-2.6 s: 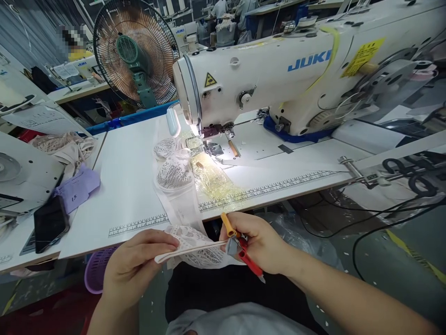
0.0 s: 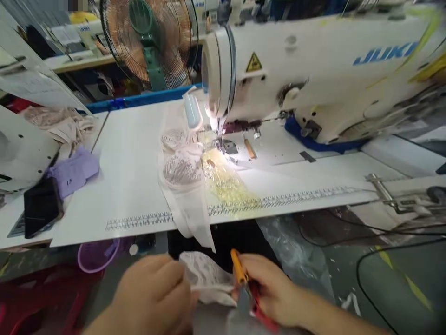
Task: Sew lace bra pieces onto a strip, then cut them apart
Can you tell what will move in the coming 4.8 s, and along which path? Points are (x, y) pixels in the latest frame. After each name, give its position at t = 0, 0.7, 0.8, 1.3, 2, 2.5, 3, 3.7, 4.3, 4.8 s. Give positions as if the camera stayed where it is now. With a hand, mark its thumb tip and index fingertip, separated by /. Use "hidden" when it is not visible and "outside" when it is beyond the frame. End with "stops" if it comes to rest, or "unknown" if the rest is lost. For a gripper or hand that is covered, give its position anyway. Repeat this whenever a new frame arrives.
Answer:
scissors with red and orange handles: (245, 292) (235, 289) (246, 293) (252, 294) (258, 307) (268, 304) (265, 290) (302, 268) (294, 256) (276, 279)
pale pink lace bra piece: (206, 277) (204, 284) (201, 286) (198, 278) (225, 290) (201, 294) (219, 304) (257, 307) (257, 301) (239, 303)
left hand: (192, 306)/(197, 323) (181, 285)/(185, 312) (176, 290)/(180, 315) (169, 293)/(170, 291) (220, 287)/(206, 294) (162, 294)/(171, 304) (203, 276)/(206, 271) (256, 277)/(256, 248) (253, 266)/(249, 289) (247, 262)/(231, 278)
right hand: (235, 297)/(243, 301) (227, 283)/(224, 287) (231, 285)/(232, 291) (234, 282)/(237, 288) (236, 287)/(240, 297) (241, 292)/(248, 297) (246, 306)/(252, 303) (263, 276)/(276, 274) (263, 263)/(271, 260) (285, 325)/(280, 293)

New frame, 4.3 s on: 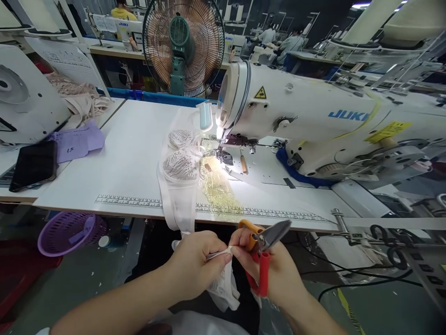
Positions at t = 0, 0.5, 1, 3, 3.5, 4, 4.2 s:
scissors with red and orange handles: (261, 246) (243, 268) (241, 268) (248, 283) (276, 281) (268, 288) (251, 288)
pale pink lace bra piece: (223, 279) (208, 276) (203, 280) (177, 262) (165, 258) (165, 287) (155, 288)
left hand: (226, 252)/(218, 271) (222, 245)/(206, 256) (219, 245)/(204, 255) (139, 232)/(134, 236) unknown
right hand: (236, 248)/(242, 248) (242, 298)/(243, 283) (235, 297)/(248, 287) (234, 281)/(234, 281) (252, 273)/(253, 275) (244, 281)/(251, 289) (232, 280)/(240, 287)

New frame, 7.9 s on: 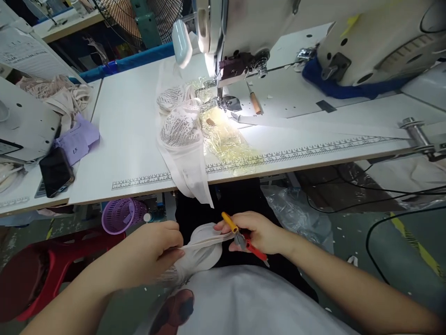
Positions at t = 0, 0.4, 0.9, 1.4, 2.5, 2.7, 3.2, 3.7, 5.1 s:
scissors with red and orange handles: (241, 240) (215, 239) (240, 224) (259, 232) (254, 216) (256, 221) (262, 218) (262, 217) (263, 221)
pale pink lace bra piece: (199, 249) (184, 263) (187, 265) (196, 264) (203, 231) (186, 217) (192, 215) (195, 212) (208, 218)
left hand: (179, 246)/(172, 262) (165, 266)/(153, 282) (153, 279)/(144, 296) (155, 278)/(149, 295) (198, 216)/(199, 222) (232, 222)/(233, 222) (233, 216)/(235, 223) (233, 212)/(238, 220) (229, 210)/(231, 219)
right hand: (229, 250)/(224, 239) (212, 243)/(217, 242) (223, 238)/(226, 234) (235, 238)/(236, 235) (242, 213)/(244, 215) (241, 216)/(245, 219) (239, 217)/(247, 216) (251, 237)/(263, 218) (251, 236)/(272, 229)

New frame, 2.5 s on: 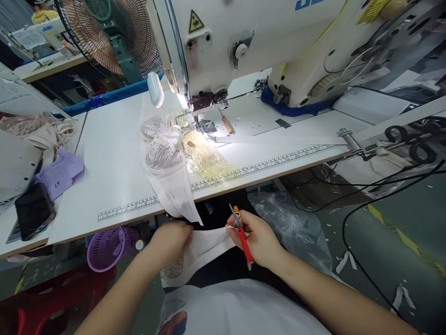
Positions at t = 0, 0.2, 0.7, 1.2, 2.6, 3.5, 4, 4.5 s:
scissors with red and orange handles: (240, 230) (243, 234) (247, 231) (248, 229) (250, 234) (253, 235) (251, 226) (247, 236)
pale pink lace bra piece: (195, 253) (177, 240) (182, 237) (184, 234) (197, 238) (200, 238) (206, 241) (208, 243)
left hand: (189, 237)/(191, 243) (221, 239)/(223, 238) (221, 233)/(224, 239) (220, 229)/(225, 236) (216, 227)/(219, 236) (216, 228)/(219, 236) (217, 228)/(218, 233) (215, 229)/(215, 234)
right hand: (229, 228)/(232, 230) (229, 231)/(233, 234) (227, 232)/(234, 231) (241, 252)/(250, 230) (240, 251)/(259, 240) (244, 248)/(265, 241) (245, 253)/(259, 232) (245, 266)/(253, 240)

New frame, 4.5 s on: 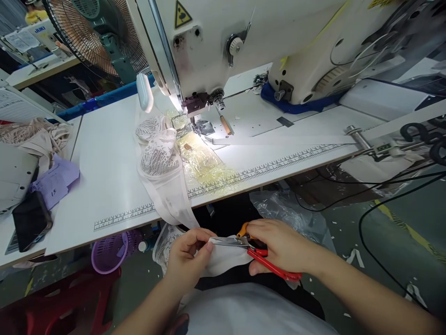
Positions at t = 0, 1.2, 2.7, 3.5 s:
scissors with red and orange handles: (248, 245) (250, 246) (250, 244) (258, 254)
pale pink lace bra piece: (206, 256) (205, 257) (204, 267) (199, 268)
left hand: (213, 241)/(214, 246) (210, 240)/(212, 245) (215, 248)/(211, 249) (228, 248)/(223, 236)
right hand: (247, 278)/(254, 249) (249, 279)/(257, 251) (233, 254)/(240, 248) (240, 255)/(251, 256)

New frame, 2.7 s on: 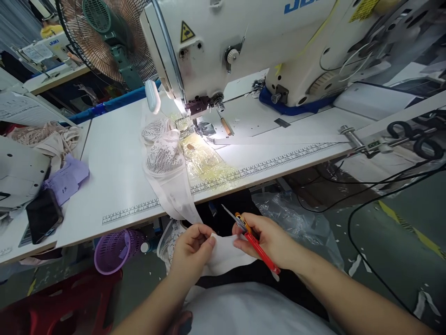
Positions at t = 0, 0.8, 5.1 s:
scissors with red and orange handles: (249, 235) (256, 242) (212, 221)
pale pink lace bra piece: (206, 256) (196, 263) (225, 239)
pale pink lace bra piece: (164, 160) (164, 160) (170, 275)
left hand: (216, 238)/(213, 240) (229, 238)/(223, 228) (154, 262)/(150, 278)
right hand: (233, 244)/(240, 239) (240, 244)/(250, 245) (225, 225)/(220, 224)

